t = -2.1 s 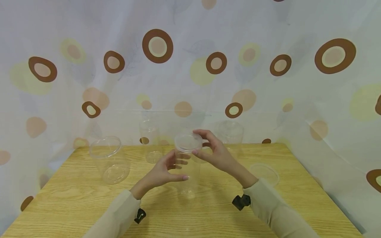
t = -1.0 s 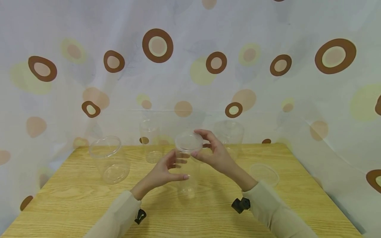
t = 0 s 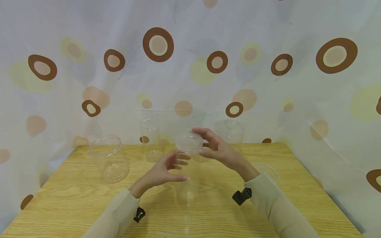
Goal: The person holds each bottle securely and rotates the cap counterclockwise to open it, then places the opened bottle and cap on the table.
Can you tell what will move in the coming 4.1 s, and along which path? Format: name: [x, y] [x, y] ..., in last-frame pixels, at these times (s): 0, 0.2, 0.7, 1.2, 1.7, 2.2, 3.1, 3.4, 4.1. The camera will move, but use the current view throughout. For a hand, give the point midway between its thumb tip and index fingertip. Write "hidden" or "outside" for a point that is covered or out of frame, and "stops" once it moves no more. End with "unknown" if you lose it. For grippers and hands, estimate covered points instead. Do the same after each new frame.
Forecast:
tall clear plastic jar: [188, 171] [187, 170] [188, 170] [190, 173] [185, 169] [177, 157] [177, 143] [177, 142] hidden
small clear round lid: [189, 142] [188, 141] [189, 142] [192, 142] [202, 135] [216, 140] [229, 162] [232, 166] [235, 175]
left hand: [192, 161] [191, 159] [192, 160] [194, 165] [190, 163] [182, 152] [182, 137] [182, 138] unknown
right hand: [200, 140] [199, 140] [196, 141] [199, 139] [208, 132] [221, 138] [232, 158] [233, 163] [234, 173]

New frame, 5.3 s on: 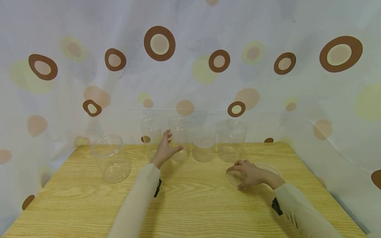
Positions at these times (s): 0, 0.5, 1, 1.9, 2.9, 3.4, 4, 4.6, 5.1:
tall clear plastic jar: [153, 140] [153, 140] [153, 140] [153, 140] [153, 140] [154, 141] [153, 141] [154, 142] [161, 150]
small clear round lid: [151, 122] [151, 122] [151, 122] [151, 122] [151, 122] [152, 123] [151, 123] [152, 123] [159, 127]
left hand: [182, 137] [181, 132] [179, 126] [165, 140] [152, 138] [155, 136] [156, 136] [156, 137] [162, 143]
right hand: [235, 177] [234, 171] [229, 156] [200, 137] [168, 122] [163, 122] [161, 123] [161, 123] [167, 126]

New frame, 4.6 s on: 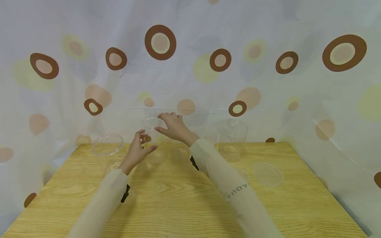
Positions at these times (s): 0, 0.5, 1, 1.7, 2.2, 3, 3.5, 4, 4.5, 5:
tall clear plastic jar: [154, 141] [161, 149] [175, 160] [190, 169] [192, 174] [192, 175] [193, 176] [190, 172] stops
small clear round lid: [152, 122] [159, 126] [174, 135] [190, 141] [194, 145] [193, 147] stops
left hand: [157, 137] [163, 142] [176, 152] [193, 159] [196, 161] stops
right hand: [162, 123] [167, 125] [180, 133] [196, 140] [199, 143] [198, 145] [200, 143] [201, 142] [201, 146] [200, 143]

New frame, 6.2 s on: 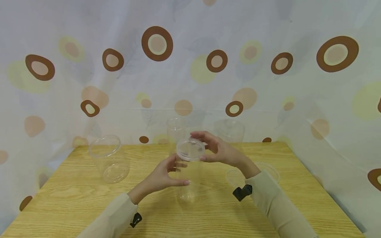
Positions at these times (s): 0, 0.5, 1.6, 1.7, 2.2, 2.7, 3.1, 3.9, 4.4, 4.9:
small clear round lid: [190, 149] [189, 148] [190, 148] [189, 147] [189, 148] [191, 149] [188, 147] [189, 148] [190, 146] [199, 138]
right hand: [199, 145] [198, 145] [197, 144] [197, 145] [196, 146] [198, 145] [198, 144] [196, 145] [197, 141] [205, 136]

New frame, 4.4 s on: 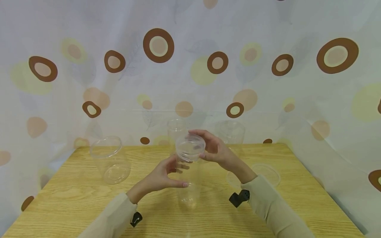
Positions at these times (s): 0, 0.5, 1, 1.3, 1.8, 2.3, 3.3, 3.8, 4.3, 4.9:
tall clear plastic jar: [189, 180] [183, 174] [165, 159] [158, 151] [153, 144] [151, 146] stops
small clear round lid: [191, 146] [200, 139] [210, 145] [212, 152] [214, 161] [215, 174] [214, 183] stops
left hand: [193, 167] [187, 166] [171, 155] [164, 147] [158, 140] [157, 143] [155, 142] [150, 135] [150, 124] [170, 126]
right hand: [198, 141] [206, 137] [215, 143] [217, 149] [217, 157] [214, 170] [213, 181] [214, 177] [216, 156] [214, 139]

